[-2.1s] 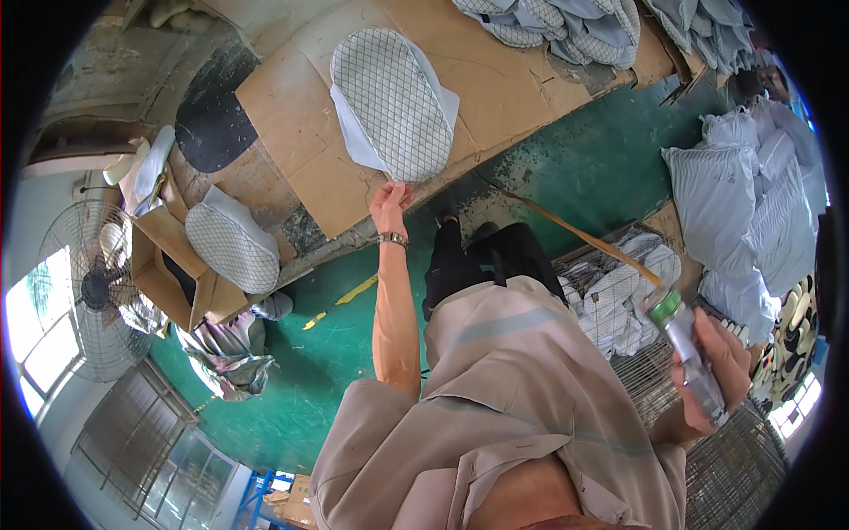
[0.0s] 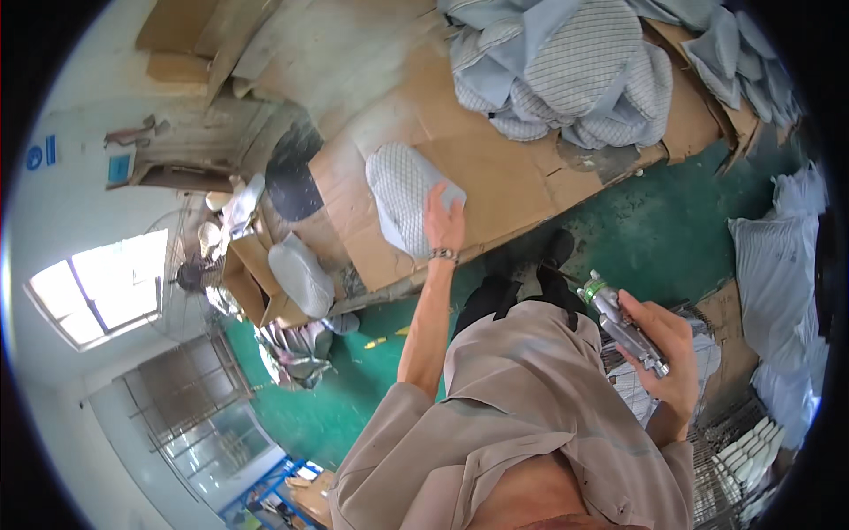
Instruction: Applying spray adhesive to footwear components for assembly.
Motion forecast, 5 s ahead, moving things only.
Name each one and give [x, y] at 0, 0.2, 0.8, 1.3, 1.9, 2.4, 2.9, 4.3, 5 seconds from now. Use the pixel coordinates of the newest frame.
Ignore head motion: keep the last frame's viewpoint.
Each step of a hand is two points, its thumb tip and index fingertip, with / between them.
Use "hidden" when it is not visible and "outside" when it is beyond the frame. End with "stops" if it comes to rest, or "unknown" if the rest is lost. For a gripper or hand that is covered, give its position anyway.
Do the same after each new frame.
metal spray gun with green collar: [624, 326] [578, 329] [399, 390] [376, 385] [365, 383] [329, 382] [329, 401] [498, 458] [531, 469]
left hand: [457, 195]/[442, 180] [431, 227]/[404, 204] [447, 217]/[421, 193] [391, 165]/[382, 159] [428, 217]/[400, 191] [438, 225]/[415, 202] [440, 249]/[421, 222] [431, 331]/[437, 334] [444, 335]/[450, 339]
right hand: [633, 365]/[622, 294] [598, 370]/[575, 293] [401, 406]/[400, 358] [380, 403]/[375, 356] [367, 402]/[364, 355] [329, 399]/[330, 356] [327, 419]/[334, 377] [487, 478]/[501, 437] [527, 487]/[540, 446]

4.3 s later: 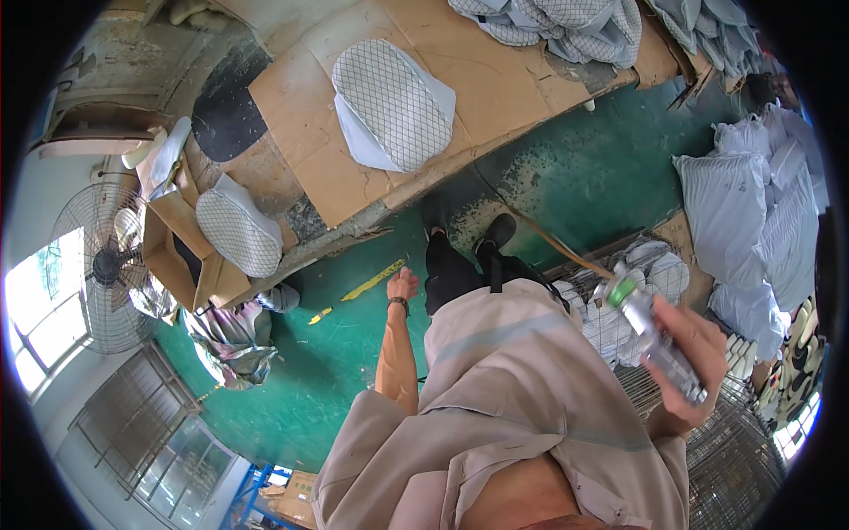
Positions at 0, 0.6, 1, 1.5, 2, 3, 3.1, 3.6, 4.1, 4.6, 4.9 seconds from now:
metal spray gun with green collar: [654, 338] [673, 350] [684, 347] [674, 330] [660, 318] [685, 321] [694, 306] [704, 283] [683, 276] [624, 240] [607, 219]
left hand: [405, 266]/[410, 270] [422, 268]/[427, 274] [414, 238]/[419, 240] [382, 147]/[375, 154] [372, 140]/[374, 145] [391, 204]/[402, 204] [391, 194]/[401, 193] [388, 161]/[382, 163] [392, 158]/[384, 161] [400, 153]/[395, 154] [376, 138]/[373, 144]
right hand: [640, 377]/[652, 308] [673, 375]/[675, 316] [682, 371]/[689, 317] [670, 349]/[677, 294] [656, 338]/[663, 281] [680, 342]/[692, 280] [680, 336]/[694, 270] [692, 308]/[706, 243] [676, 295]/[690, 229] [617, 268]/[623, 195] [608, 247]/[606, 174]

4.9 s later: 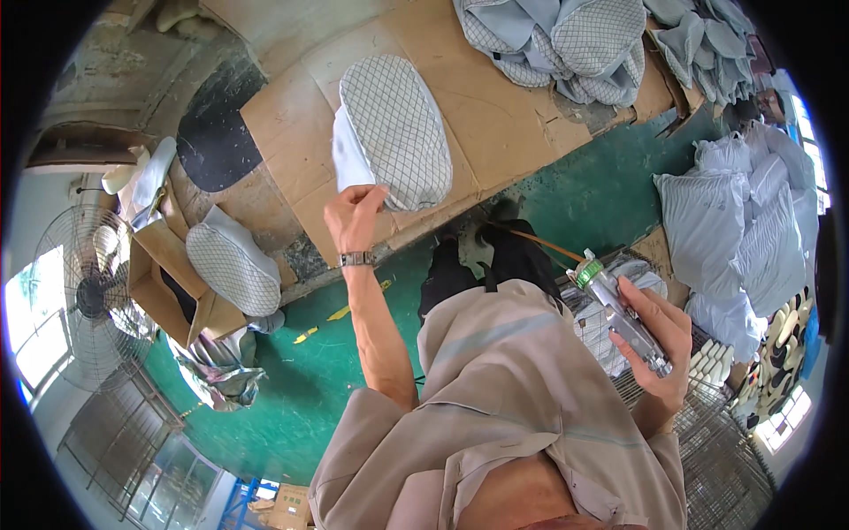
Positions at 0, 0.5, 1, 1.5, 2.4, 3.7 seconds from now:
metal spray gun with green collar: [621, 315] [644, 249] [650, 203] [664, 199] [674, 156] [585, 240]
gray shoe upper with grid sole: [394, 134] [394, 124] [395, 106] [407, 2] outside outside
gray shoe upper with grid sole: hidden hidden [385, 150] [385, 150] [385, 150] [406, 131]
left hand: [383, 186]/[378, 190] [375, 158]/[373, 165] [356, 101]/[356, 109] outside [492, 52]/[449, 30] [406, 172]/[374, 184]
right hand: [618, 335]/[626, 279] [641, 275]/[641, 212] [649, 228]/[646, 165] [670, 232]/[667, 163] [677, 181]/[671, 128] [580, 264]/[582, 206]

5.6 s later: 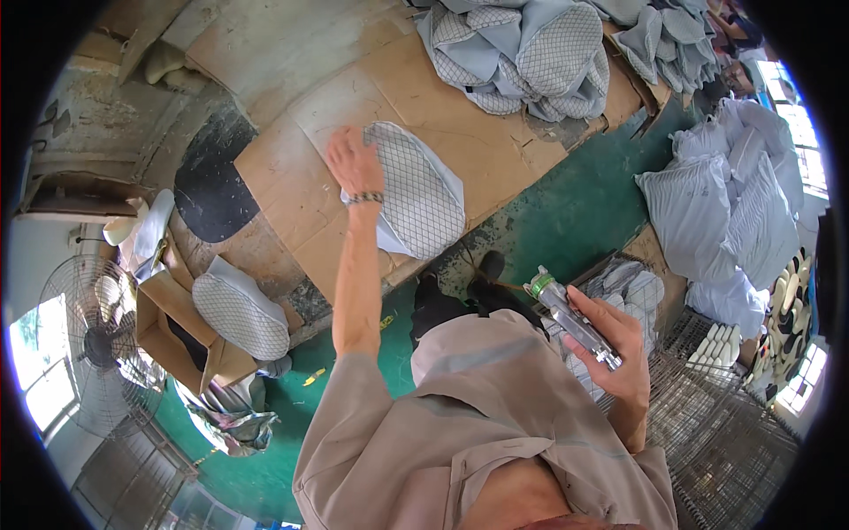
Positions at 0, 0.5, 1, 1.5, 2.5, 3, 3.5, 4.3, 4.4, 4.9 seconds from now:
metal spray gun with green collar: [573, 319] [602, 335] [608, 359] [627, 351] [653, 360] [663, 363] [658, 371] [681, 348] [686, 343] [691, 344]
left hand: [375, 145]/[361, 129] [435, 197]/[404, 172] [448, 211]/[418, 186] [444, 239]/[430, 220] [409, 326]/[418, 332] [408, 317]/[416, 322] [407, 319]/[417, 325] [416, 318]/[425, 324] [416, 317]/[425, 322] [429, 325]/[436, 330]
right hand: [571, 341]/[574, 288] [601, 353]/[601, 302] [602, 377]/[606, 319] [617, 377]/[630, 316] [652, 381]/[657, 329] [654, 392]/[657, 342] [666, 399]/[656, 342] [677, 363]/[680, 319] [681, 362]/[685, 317] [685, 362]/[691, 319]

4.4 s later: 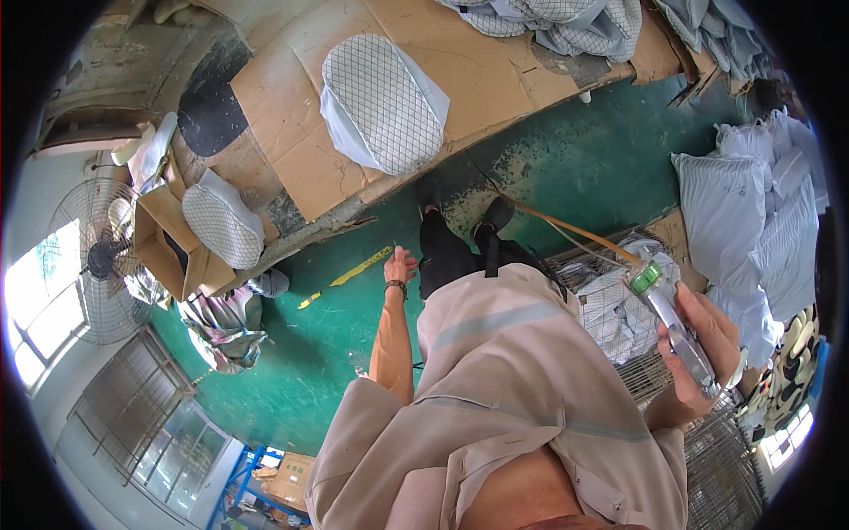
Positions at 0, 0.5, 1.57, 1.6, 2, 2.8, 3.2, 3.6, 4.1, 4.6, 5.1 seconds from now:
metal spray gun with green collar: [677, 329] [686, 336] [659, 338] [651, 342] [659, 339] [668, 333] [640, 325] [621, 312] [595, 320] [606, 293] [581, 251]
gray shoe upper with grid sole: [383, 103] [383, 103] [386, 102] [384, 102] [383, 104] [381, 109] [355, 76] [346, 21] outside outside outside
left hand: [399, 244]/[409, 252] [410, 254]/[420, 262] [385, 164]/[381, 172] [386, 163]/[382, 171] [386, 167]/[383, 172] [372, 169]/[373, 173] [312, 86]/[318, 91] [282, 18]/[294, 24] unknown
right hand: [664, 354]/[683, 289] [673, 358]/[693, 301] [640, 371]/[667, 292] [637, 380]/[663, 297] [649, 355]/[674, 283] [659, 354]/[687, 284] [627, 346]/[648, 282] [608, 338]/[629, 270] [578, 350]/[614, 287] [591, 315]/[619, 258] [574, 276]/[584, 217]

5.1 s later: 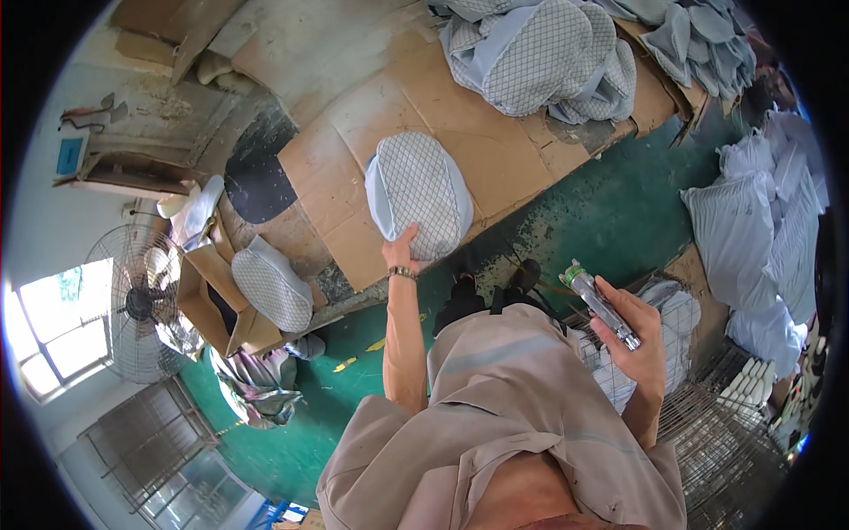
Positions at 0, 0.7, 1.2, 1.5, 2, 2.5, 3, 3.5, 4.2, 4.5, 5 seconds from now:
metal spray gun with green collar: [600, 306] [594, 306] [567, 312] [561, 312] [551, 330] [524, 323] [518, 321] [519, 318] [501, 319] [502, 318] [511, 325]
left hand: [414, 224]/[399, 225] [429, 222]/[382, 222] [457, 245]/[445, 206] [443, 243]/[448, 218] [447, 247]/[445, 216] [390, 150]/[379, 146] [386, 154]/[371, 143] [438, 181]/[408, 154] [381, 161]/[369, 161] [372, 164]/[369, 162] [392, 253]/[393, 251]
right hand: [596, 326]/[600, 279] [591, 324]/[594, 276] [570, 331]/[567, 280] [563, 334]/[557, 280] [554, 353]/[550, 288] [524, 347]/[519, 285] [517, 346]/[515, 283] [516, 342]/[516, 279] [499, 343]/[496, 278] [507, 343]/[498, 275] [505, 351]/[511, 284]

